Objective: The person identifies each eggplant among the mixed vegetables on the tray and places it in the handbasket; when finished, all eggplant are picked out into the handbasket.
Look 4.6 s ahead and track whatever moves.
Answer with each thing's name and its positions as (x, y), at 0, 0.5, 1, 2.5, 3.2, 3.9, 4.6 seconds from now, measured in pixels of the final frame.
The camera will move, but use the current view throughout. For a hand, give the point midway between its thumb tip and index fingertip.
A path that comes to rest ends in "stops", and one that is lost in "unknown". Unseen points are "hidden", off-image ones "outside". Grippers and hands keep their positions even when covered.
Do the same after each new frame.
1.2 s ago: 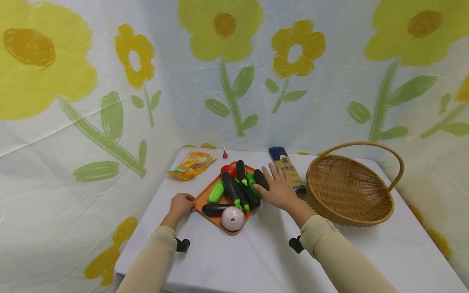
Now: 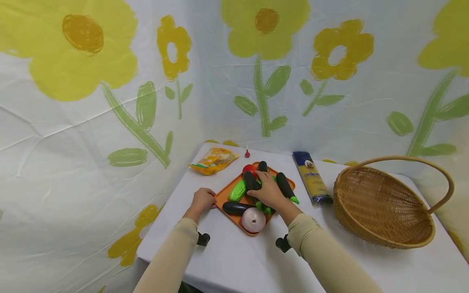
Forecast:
dark purple eggplant with green stem: (252, 185) (251, 184) (251, 183) (265, 174) (287, 173) (306, 174) (327, 179)
right hand: (253, 181) (250, 183) (251, 184) (268, 177) (294, 176) (314, 179) (336, 186)

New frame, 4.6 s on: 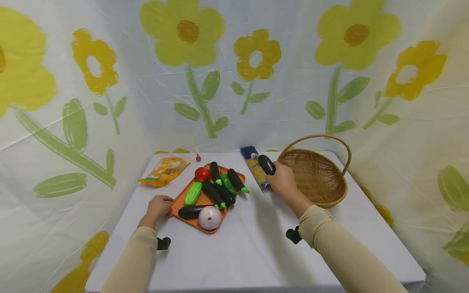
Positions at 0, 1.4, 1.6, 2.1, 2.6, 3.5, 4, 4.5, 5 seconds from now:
dark purple eggplant with green stem: (267, 166) (299, 169) (299, 169) (300, 172) (301, 179) (300, 190) (302, 188) (307, 190) (307, 190)
right hand: (272, 170) (304, 172) (304, 173) (304, 177) (305, 183) (306, 189) (305, 184) (300, 174) (277, 169)

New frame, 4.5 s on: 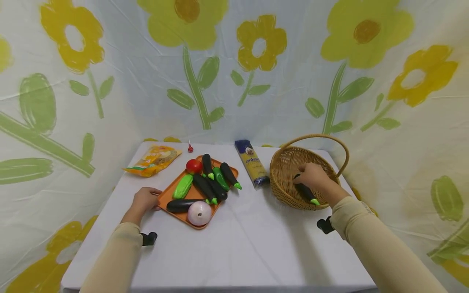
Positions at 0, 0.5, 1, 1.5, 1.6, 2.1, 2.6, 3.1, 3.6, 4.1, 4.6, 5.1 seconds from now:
dark purple eggplant with green stem: (181, 206) (181, 206) (181, 206) (181, 206) (181, 206) (181, 206) (181, 206) (177, 202) (177, 204) (176, 204) (173, 198) (173, 191)
right hand: (297, 174) (274, 168) (241, 164) (208, 169) (203, 170) (184, 180) (175, 195) (172, 201) (174, 204) (174, 204) (169, 201) (168, 194)

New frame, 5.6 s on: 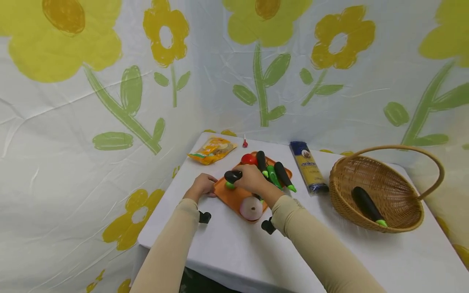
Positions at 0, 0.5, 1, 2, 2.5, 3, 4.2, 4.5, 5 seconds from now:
dark purple eggplant with green stem: (235, 177) (253, 169) (273, 167) (337, 171) (360, 173) (364, 174) (352, 187) (352, 194) (358, 198)
right hand: (234, 178) (251, 171) (271, 169) (333, 171) (355, 173) (359, 174) (353, 188) stops

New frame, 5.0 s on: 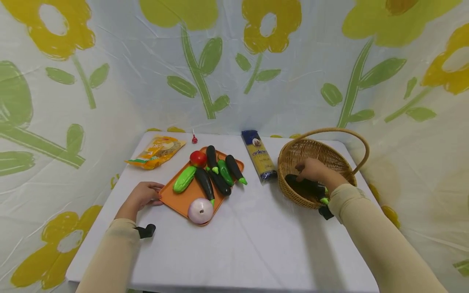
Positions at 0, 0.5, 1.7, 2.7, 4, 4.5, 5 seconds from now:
dark purple eggplant with green stem: (204, 183) (204, 183) (204, 183) (207, 182) (210, 179) (218, 170) (232, 162)
right hand: (298, 174) (296, 170) (241, 162) (201, 173) (202, 173) (210, 164) (226, 156)

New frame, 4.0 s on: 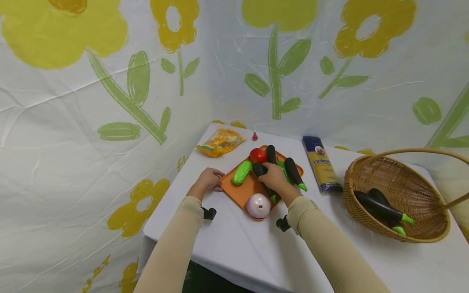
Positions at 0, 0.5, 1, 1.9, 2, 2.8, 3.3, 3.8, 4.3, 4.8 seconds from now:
dark purple eggplant with green stem: (265, 178) (276, 171) (293, 166) (328, 172) (330, 172) (360, 185) (383, 189) (393, 188) (388, 190) (386, 193)
right hand: (263, 171) (274, 163) (294, 159) (329, 163) (332, 164) (361, 175) (382, 179) (392, 179) (386, 181) (386, 186)

